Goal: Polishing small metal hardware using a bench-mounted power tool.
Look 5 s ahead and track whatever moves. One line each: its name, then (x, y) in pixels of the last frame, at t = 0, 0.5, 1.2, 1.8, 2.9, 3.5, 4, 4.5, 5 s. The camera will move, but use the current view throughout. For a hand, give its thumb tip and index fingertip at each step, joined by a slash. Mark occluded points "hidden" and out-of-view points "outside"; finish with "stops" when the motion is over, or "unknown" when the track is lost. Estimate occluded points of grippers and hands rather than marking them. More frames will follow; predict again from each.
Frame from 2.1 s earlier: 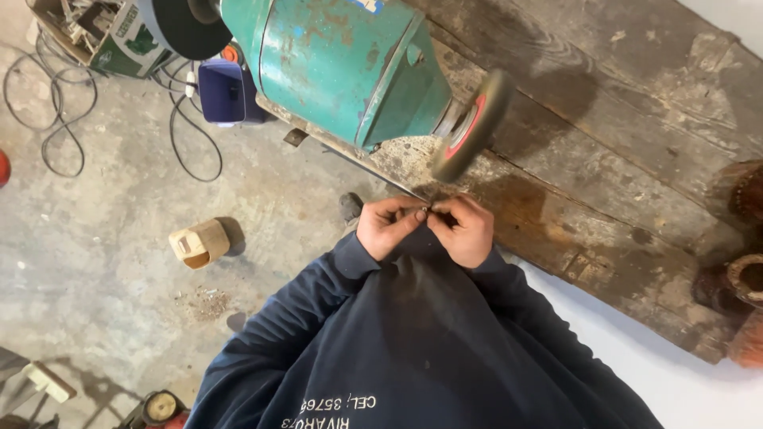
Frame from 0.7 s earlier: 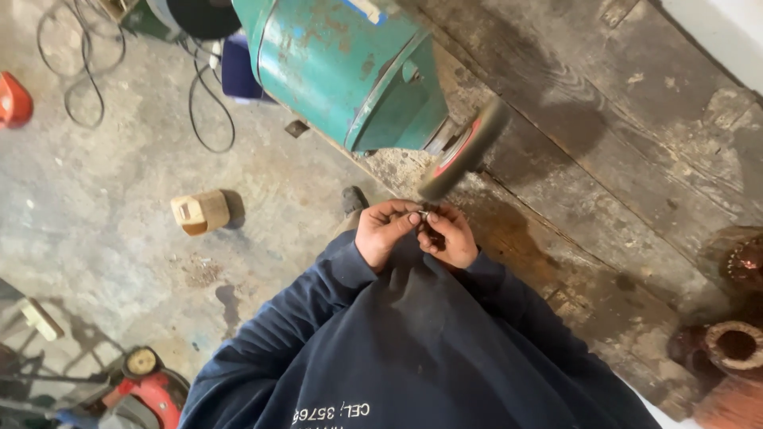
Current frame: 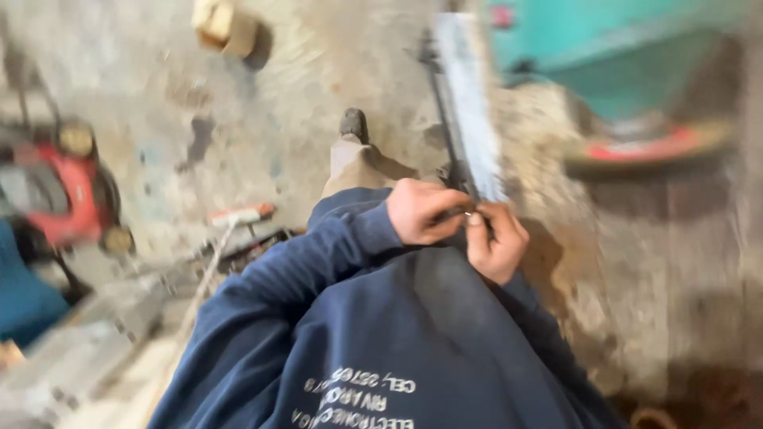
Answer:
small metal screw: hidden hidden hidden (316, 126) (464, 254) (551, 268) (624, 221) (653, 204) (657, 204)
left hand: (459, 215)/(466, 201) (300, 140)/(299, 138) (269, 82)/(268, 88) (287, 93)/(338, 102) (473, 222)/(497, 238) (541, 260)/(533, 258) (614, 229)/(619, 212) (666, 218)/(655, 197) (675, 219)/(665, 202)
right hand: (475, 212)/(477, 208) (363, 177)/(369, 175) (405, 290)/(408, 290) (352, 215)/(358, 209) (469, 266)/(483, 263) (554, 281)/(571, 279) (626, 230)/(611, 225) (647, 205)/(641, 202) (646, 205)/(644, 201)

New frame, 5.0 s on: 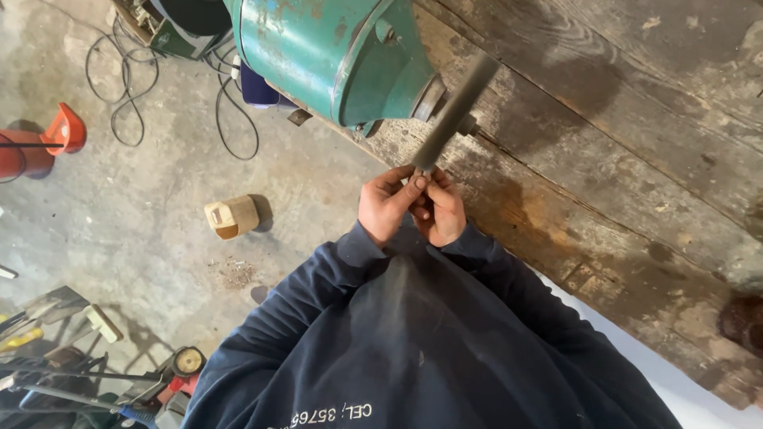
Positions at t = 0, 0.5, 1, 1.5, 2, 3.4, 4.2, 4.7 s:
small metal screw: (423, 174) (412, 213) (416, 210) (401, 206) (382, 185) (395, 179) (393, 183) (388, 196)
left hand: (420, 181)/(425, 169) (407, 223)/(417, 204) (404, 217)/(410, 206) (388, 212)/(398, 204) (381, 224)/(380, 188) (387, 214)/(389, 182) (383, 208)/(389, 182) (380, 205)/(385, 194)
right hand: (428, 177)/(424, 175) (422, 205)/(421, 214) (416, 214)/(423, 207) (404, 205)/(411, 197) (388, 184)/(389, 175) (401, 176)/(398, 181) (402, 179)/(401, 187) (397, 199)/(396, 196)

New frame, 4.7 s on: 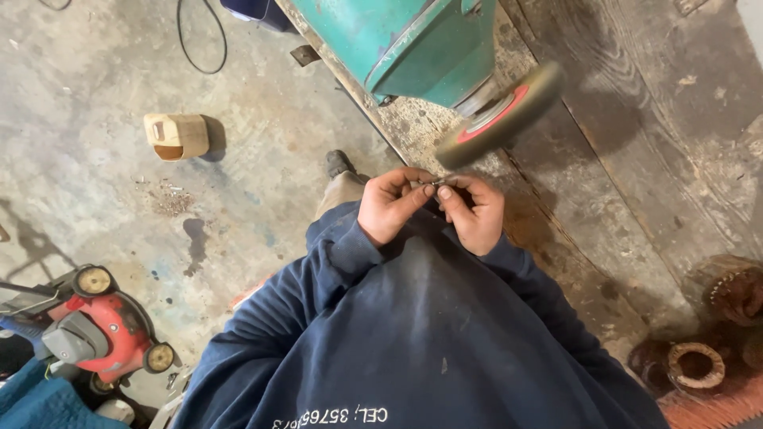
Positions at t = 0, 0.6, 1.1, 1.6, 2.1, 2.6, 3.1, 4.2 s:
small metal screw: (436, 184) (436, 190) (444, 166) (442, 165) (447, 168) (430, 177) (434, 176) (437, 167)
left hand: (428, 191)/(433, 180) (430, 197)/(430, 183) (426, 212)/(436, 167) (426, 206)/(433, 163) (428, 211)/(437, 166) (421, 183)/(424, 173) (427, 179)/(431, 173) (426, 208)/(435, 164)
right hand: (445, 189)/(444, 185) (440, 193)/(444, 186) (450, 168)/(444, 165) (446, 167)/(440, 158) (452, 168)/(445, 161) (442, 179)/(437, 177) (445, 180)/(439, 181) (450, 165)/(444, 171)

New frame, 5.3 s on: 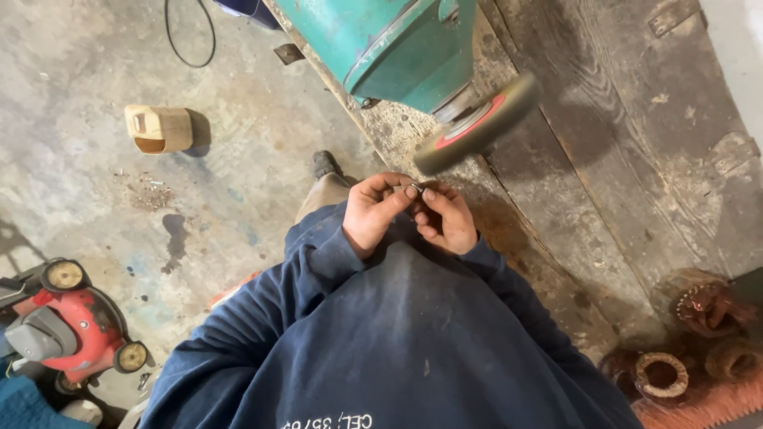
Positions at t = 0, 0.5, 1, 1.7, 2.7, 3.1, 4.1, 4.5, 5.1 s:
small metal screw: (418, 188) (422, 180) (423, 179) (422, 186) (423, 180) (425, 180) (508, 218) (434, 227) hidden
left hand: (409, 192)/(414, 186) (403, 217)/(417, 182) (406, 224)/(419, 179) (406, 198)/(420, 186) (405, 220)/(424, 178) (407, 224)/(425, 179) (395, 245)/(410, 235) (351, 235)/(358, 237) (204, 317)/(212, 319)
right hand: (429, 191)/(421, 193) (432, 182)/(425, 184) (436, 180)/(428, 182) (431, 192)/(429, 191) (436, 181)/(428, 191) (438, 180)/(429, 194) (511, 224)/(520, 217) (432, 228)/(438, 223) (244, 203)/(251, 199)

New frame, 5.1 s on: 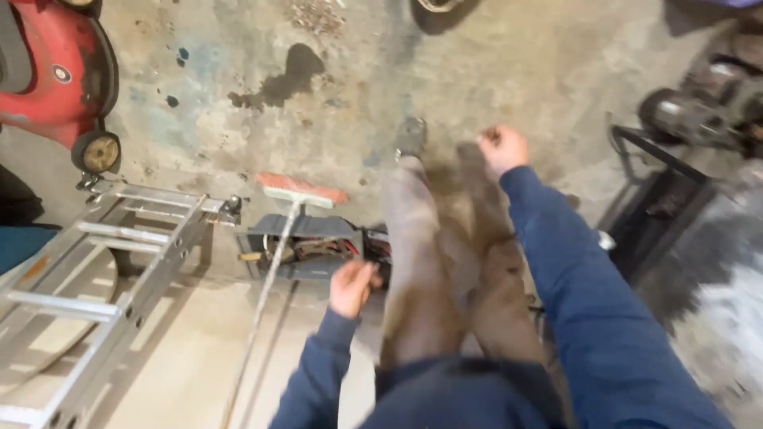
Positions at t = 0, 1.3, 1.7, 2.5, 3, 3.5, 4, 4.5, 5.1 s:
left hand: (370, 266)/(374, 270) outside outside outside outside outside outside outside outside
right hand: (480, 136)/(486, 133) outside outside outside outside outside outside outside outside

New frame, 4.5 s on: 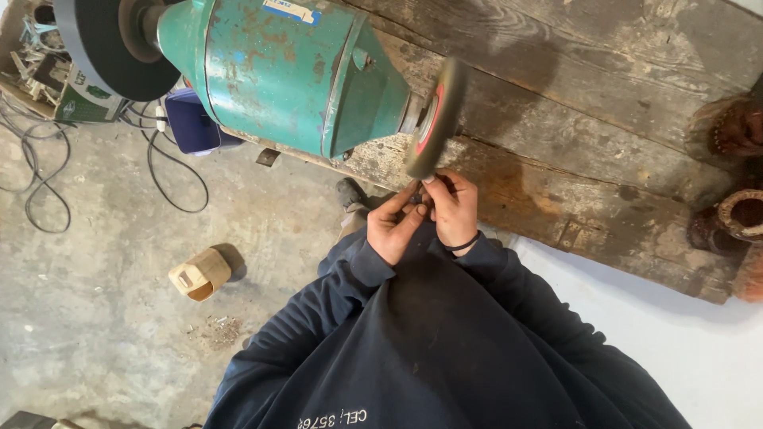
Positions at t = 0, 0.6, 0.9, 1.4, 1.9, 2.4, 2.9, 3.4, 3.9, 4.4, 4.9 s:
small metal screw: (422, 180) (424, 179) (423, 179) (423, 179) (421, 180) (423, 179) (419, 221) (330, 262) (270, 280) hidden hidden
left hand: (421, 212)/(416, 181) (421, 211)/(418, 180) (421, 211)/(418, 181) (417, 210)/(416, 183) (415, 209)/(416, 181) (413, 211)/(415, 184) (396, 244)/(404, 221) (296, 279)/(298, 258) (270, 386)/(278, 379) (267, 408)/(274, 398) (155, 348)/(182, 315)
right hand: (429, 176)/(423, 176) (432, 175)/(426, 176) (432, 175)/(426, 179) (431, 173)/(424, 178) (430, 172)/(423, 181) (429, 176)/(421, 181) (425, 214)/(416, 212) (327, 267)/(328, 258) (267, 279)/(273, 277) (248, 277)/(248, 273) (186, 330)/(180, 323)

